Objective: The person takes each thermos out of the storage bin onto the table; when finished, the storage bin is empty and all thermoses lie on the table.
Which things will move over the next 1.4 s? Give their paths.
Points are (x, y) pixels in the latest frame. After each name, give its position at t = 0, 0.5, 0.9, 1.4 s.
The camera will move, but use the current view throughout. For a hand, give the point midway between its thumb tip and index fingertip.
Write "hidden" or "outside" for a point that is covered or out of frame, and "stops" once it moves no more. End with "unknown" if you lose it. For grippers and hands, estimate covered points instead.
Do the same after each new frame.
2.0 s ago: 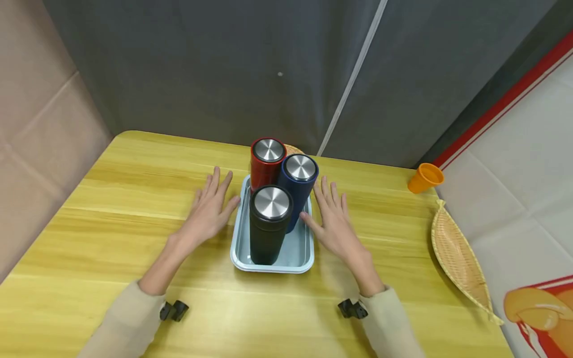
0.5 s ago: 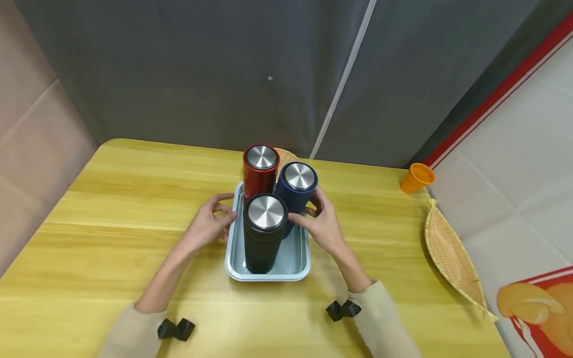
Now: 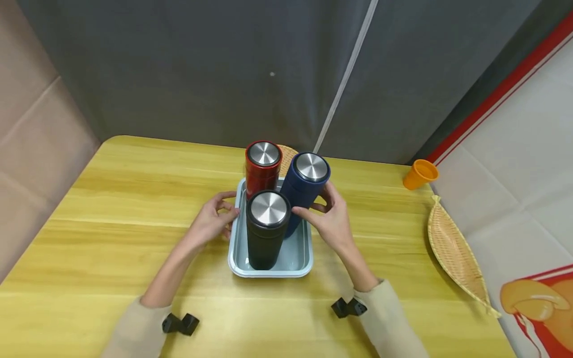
navy blue thermos: (302, 190) (305, 185) (312, 174) (314, 158)
right hand: (302, 192) (306, 186) (312, 174) (318, 155)

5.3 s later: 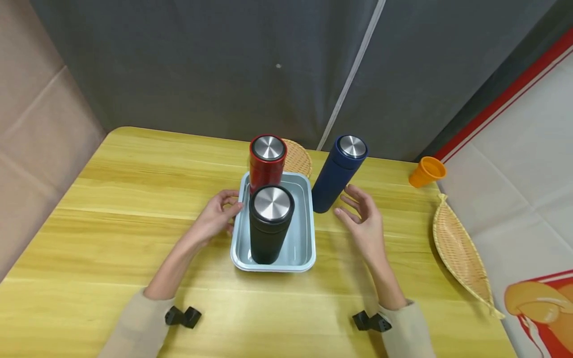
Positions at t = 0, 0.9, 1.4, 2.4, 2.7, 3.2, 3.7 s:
black thermos: (269, 227) (269, 227) (269, 228) (279, 221) (287, 213) (303, 201) (320, 194)
right hand: (343, 200) (283, 226) (269, 227) (278, 220) (286, 212) (305, 203) (321, 195)

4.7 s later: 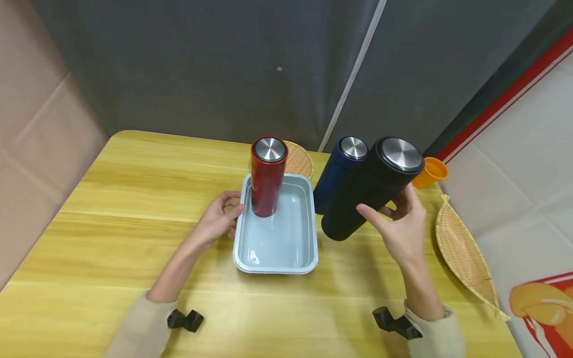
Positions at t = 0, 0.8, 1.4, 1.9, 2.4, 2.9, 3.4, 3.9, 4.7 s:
black thermos: (371, 190) (379, 189) (373, 183) (369, 179) stops
right hand: (370, 191) (383, 187) (379, 181) (376, 178) (372, 178) (372, 179) (380, 185) (391, 191) (335, 191)

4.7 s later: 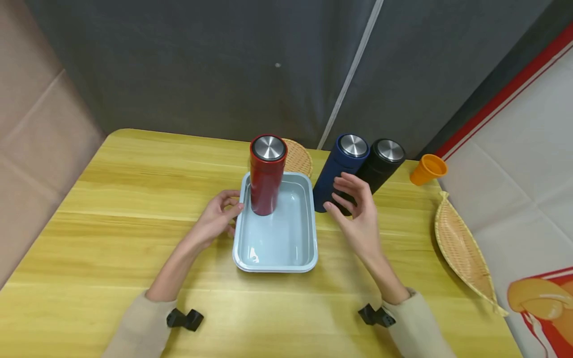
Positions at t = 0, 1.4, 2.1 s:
right hand: (335, 189) (269, 173) (274, 175)

